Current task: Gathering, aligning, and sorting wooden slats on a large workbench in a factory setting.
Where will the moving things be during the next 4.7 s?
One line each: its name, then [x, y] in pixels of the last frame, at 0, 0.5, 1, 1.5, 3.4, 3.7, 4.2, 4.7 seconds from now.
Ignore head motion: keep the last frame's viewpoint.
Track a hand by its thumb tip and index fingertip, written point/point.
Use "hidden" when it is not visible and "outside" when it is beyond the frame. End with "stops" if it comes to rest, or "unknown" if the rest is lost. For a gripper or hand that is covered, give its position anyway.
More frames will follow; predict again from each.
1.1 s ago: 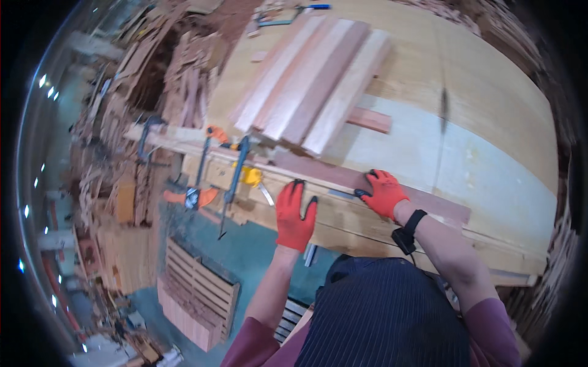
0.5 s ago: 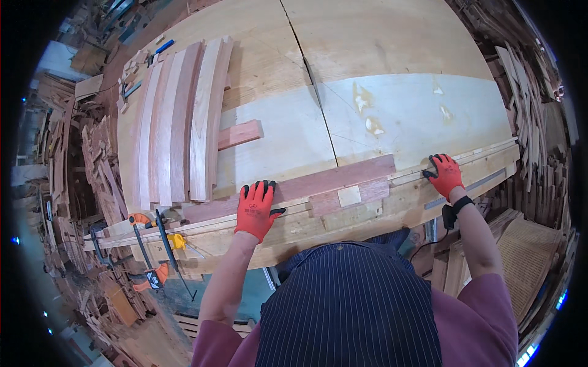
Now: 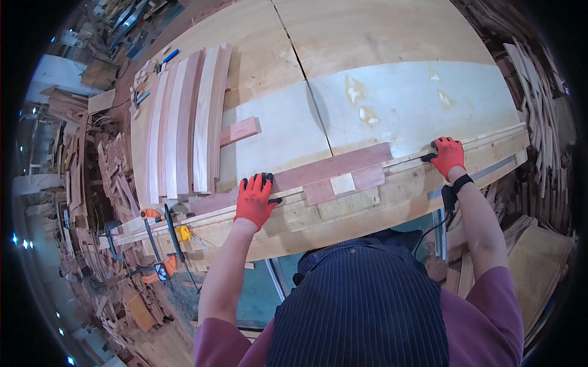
reddish-brown wooden slat: [292, 178] [291, 173] [288, 173] [288, 180] outside outside [192, 335] [207, 167]
plywood sliding saw table with fence: [303, 90] [307, 85] [303, 83] [301, 89] [288, 93] stops
left hand: [274, 203]/[267, 180] [273, 198]/[265, 175] [273, 198]/[265, 175] [282, 201]/[268, 177] outside outside [196, 350]/[194, 337] [154, 294]/[155, 282]
right hand: [432, 160]/[435, 146] [428, 155]/[435, 143] [425, 157]/[432, 142] [410, 158]/[416, 143] [328, 314]/[283, 316] [312, 339]/[271, 337] [253, 345]/[233, 318] [220, 194]/[224, 170]

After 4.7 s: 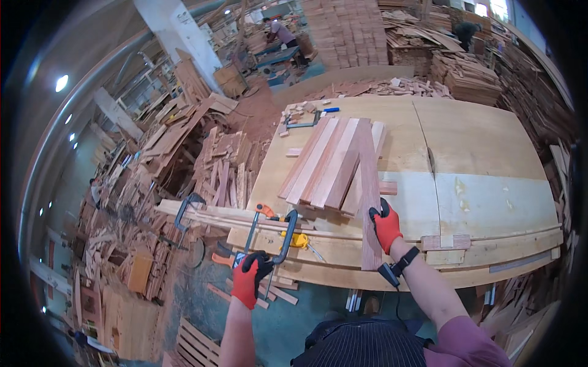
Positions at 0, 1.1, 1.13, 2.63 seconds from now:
reddish-brown wooden slat: [369, 191] [373, 174] [374, 175] [360, 118]
pale pink wooden slat: [302, 157] [309, 160] [310, 160] [289, 117]
left hand: [258, 258]/[262, 251] [305, 163]/[307, 166] [305, 164]/[307, 168] [292, 121]/[291, 116]
right hand: [371, 212]/[377, 199] [371, 174]/[386, 173] [370, 174]/[386, 174] [355, 114]/[370, 109]

